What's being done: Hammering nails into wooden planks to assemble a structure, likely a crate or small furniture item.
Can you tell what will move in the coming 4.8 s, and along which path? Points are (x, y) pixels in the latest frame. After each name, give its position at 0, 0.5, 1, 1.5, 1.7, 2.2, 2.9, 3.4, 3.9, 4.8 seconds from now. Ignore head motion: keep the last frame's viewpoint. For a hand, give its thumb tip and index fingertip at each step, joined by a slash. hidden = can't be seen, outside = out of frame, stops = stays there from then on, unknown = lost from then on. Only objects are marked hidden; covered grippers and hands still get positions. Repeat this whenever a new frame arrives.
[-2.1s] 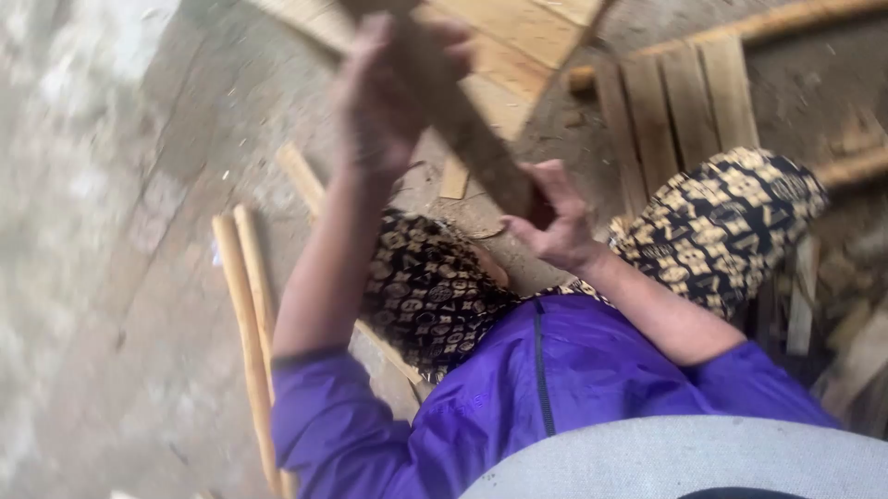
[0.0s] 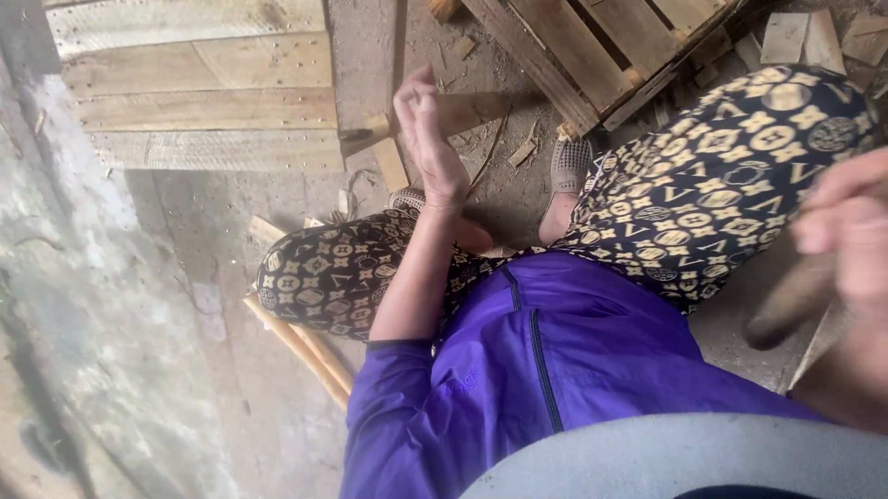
wooden plank: (461, 112) (442, 127) (468, 122) (451, 128) (449, 124) (453, 124) (451, 130) stops
hammer with wooden handle: (794, 291) (551, 140) (595, 126) (531, 144) (526, 138) (529, 140) (538, 145) (586, 201) (567, 191) (550, 176)
left hand: (428, 103)/(438, 89) (418, 129)/(425, 113) (434, 121)/(437, 110) (423, 126)/(432, 119) (422, 123)/(430, 116) (430, 127)/(439, 119) (415, 136)/(422, 127) (417, 141)/(424, 127) (426, 140)/(434, 130) (420, 136)/(427, 125)
right hand: (852, 197)/(843, 164) (576, 178)/(573, 134) (593, 180)/(606, 121) (545, 182)/(529, 120) (540, 179)/(526, 138) (542, 180)/(532, 132) (535, 177)/(527, 126) (523, 159)/(513, 127) (527, 147)/(519, 131) (522, 146)/(510, 127)

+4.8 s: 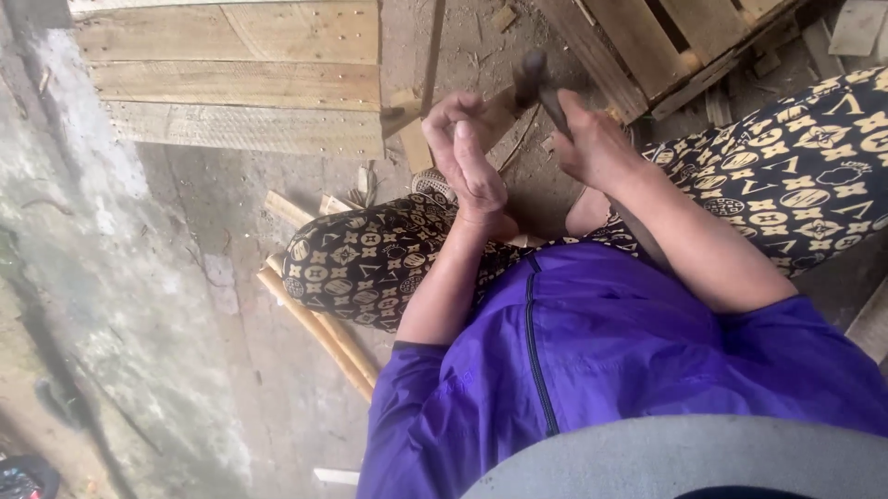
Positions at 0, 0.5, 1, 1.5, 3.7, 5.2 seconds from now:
wooden plank: (490, 119) (495, 120) (489, 118) (485, 121) (496, 112) (278, 213)
hammer with wooden handle: (594, 173) (592, 178) (597, 180) (606, 167) (568, 212) (568, 212)
left hand: (461, 127)/(469, 114) (462, 128)/(470, 108) (449, 123)/(461, 112) (444, 121)/(453, 108) (443, 65)/(457, 60) (231, 244)/(186, 215)
right hand: (562, 138)/(550, 117) (561, 145)/(560, 117) (561, 153)/(560, 124) (577, 136)/(565, 121) (505, 157)/(537, 165) (446, 188)/(433, 165)

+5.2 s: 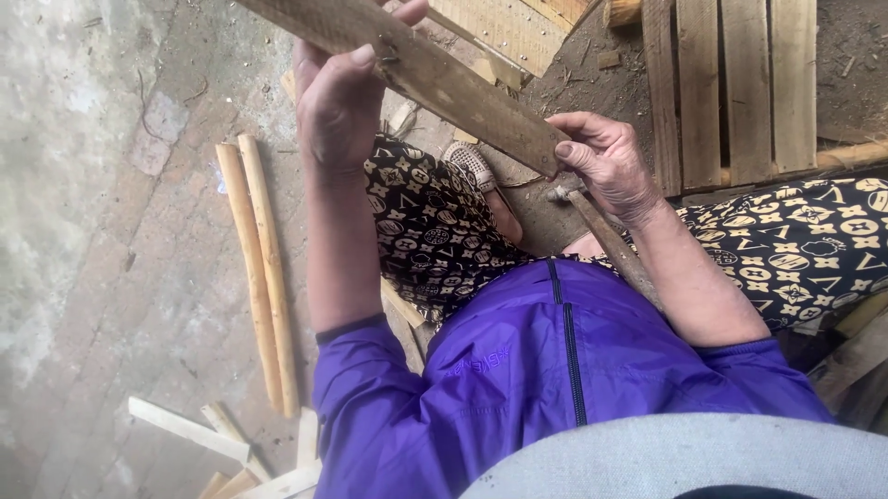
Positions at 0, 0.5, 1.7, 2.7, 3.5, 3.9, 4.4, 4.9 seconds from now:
wooden plank: (409, 67) (452, 58) (491, 9) outside (493, 5) (488, 4) (497, 9) (431, 18)
left hand: (375, 55)/outside (402, 23)/outside (446, 12)/(459, 23) (457, 21)/(474, 19) (472, 18)/outside (480, 23)/outside (489, 86)/outside (486, 51)/(452, 26)
right hand: (553, 151)/(547, 125) (525, 141)/(539, 120) (502, 94)/(516, 80) (503, 84)/(522, 62) (506, 85)/(520, 76) (502, 88)/(520, 74) (510, 84)/(523, 67) (496, 66)/(512, 39)

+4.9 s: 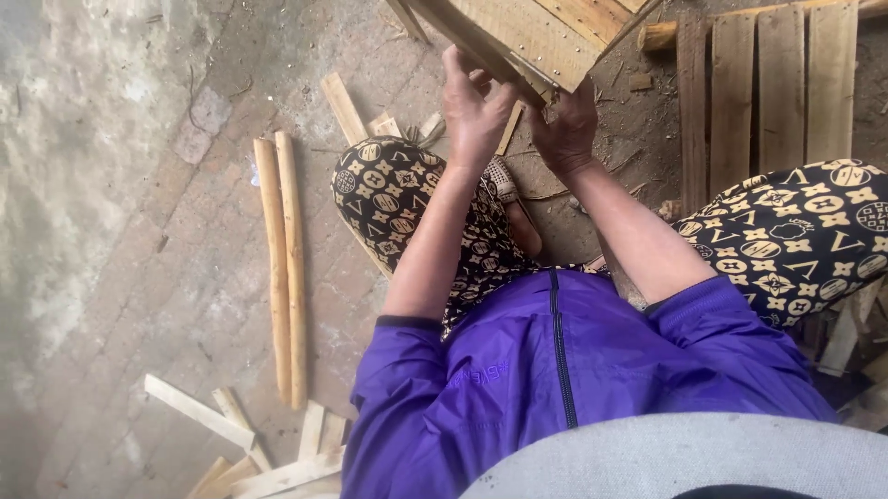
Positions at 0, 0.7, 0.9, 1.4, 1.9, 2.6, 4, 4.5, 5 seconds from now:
wooden plank: (469, 39) (429, 74) (440, 90) (486, 34) (479, 25) (516, 32) (541, 6) outside (536, 7)
left hand: (518, 74)/(488, 48) (526, 91)/(516, 84) (526, 95)/(519, 84) (529, 86)/(502, 47) (546, 87)/(515, 68) (546, 89)/(513, 59) (552, 84)/(516, 46) (557, 98)/(484, 38) (562, 95)/(515, 45)
right hand: (527, 88)/(545, 64) (530, 100)/(554, 68) (528, 96)/(555, 67) (531, 89)/(543, 83) (534, 94)/(540, 86) (536, 91)/(544, 90) (536, 87)/(539, 91) (562, 79)/(541, 81) (545, 96)/(540, 91)

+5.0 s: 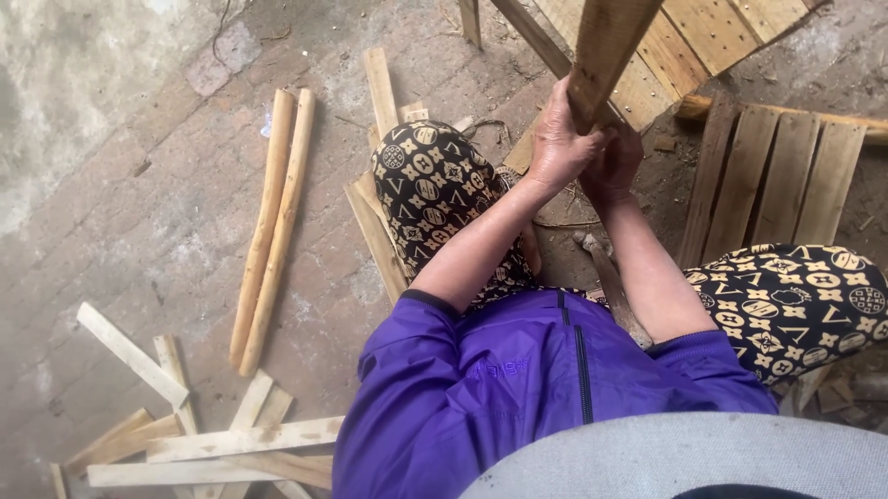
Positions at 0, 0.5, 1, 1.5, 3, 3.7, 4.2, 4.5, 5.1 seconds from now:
wooden plank: (610, 44) (646, 59) (654, 53) (654, 55) (680, 78) (682, 81) (718, 100) (708, 90) (696, 82)
left hand: (610, 131)/(580, 74) (605, 127)/(578, 77) (610, 126)/(583, 82) (605, 131)/(584, 80) (565, 104)/(565, 121) (559, 107)/(560, 127) (566, 104)/(579, 113) (568, 106)/(578, 116) (563, 111)/(577, 125)
right hand: (596, 128)/(589, 123) (581, 126)/(592, 123) (585, 124)/(595, 127) (580, 123)/(588, 130) (579, 126)/(603, 115) (577, 127)/(605, 115) (583, 125)/(616, 110) (583, 126)/(609, 114) (579, 128)/(599, 120)

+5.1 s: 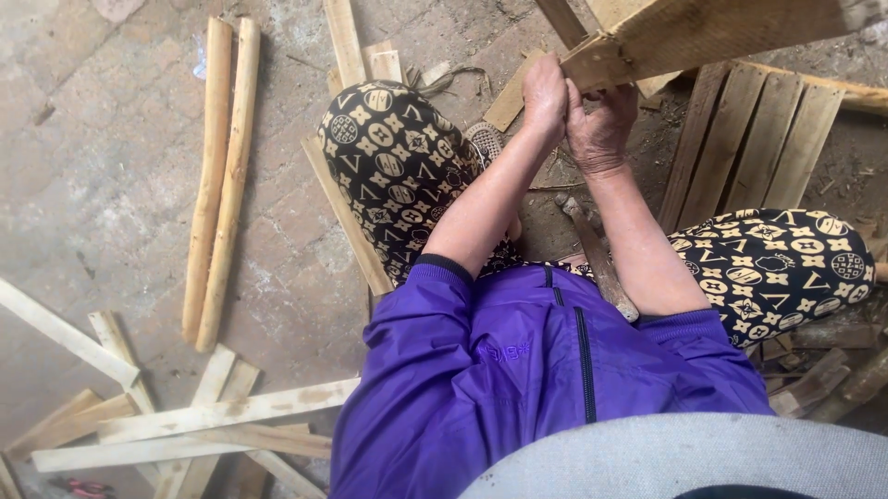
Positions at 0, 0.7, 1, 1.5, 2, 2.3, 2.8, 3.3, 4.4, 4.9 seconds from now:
wooden plank: (701, 30) (683, 82) (611, 32) (526, 8) outside (498, 5) (510, 9) (578, 1) outside (680, 4)
hammer with wooden handle: (597, 255) (597, 255) (597, 255) (597, 255) (597, 255) (597, 255) (597, 255) (597, 255) (597, 255) (620, 287)
left hand: (552, 58)/(565, 76) (557, 51)/(560, 68) (564, 53)/(569, 71) (551, 54)/(562, 51) (565, 75)/(557, 78) (581, 105)/(580, 94) (590, 103)/(582, 104) (586, 94)/(588, 69) (586, 84)/(597, 60) (585, 85)/(600, 63)
right hand: (572, 80)/(595, 70) (572, 75)/(595, 61) (572, 75)/(583, 82) (580, 70)/(616, 51) (579, 74)/(599, 54) (598, 80)/(607, 52) (601, 75)/(614, 43) (581, 69)/(617, 41) (558, 171)/(595, 147) (571, 234)/(573, 207)

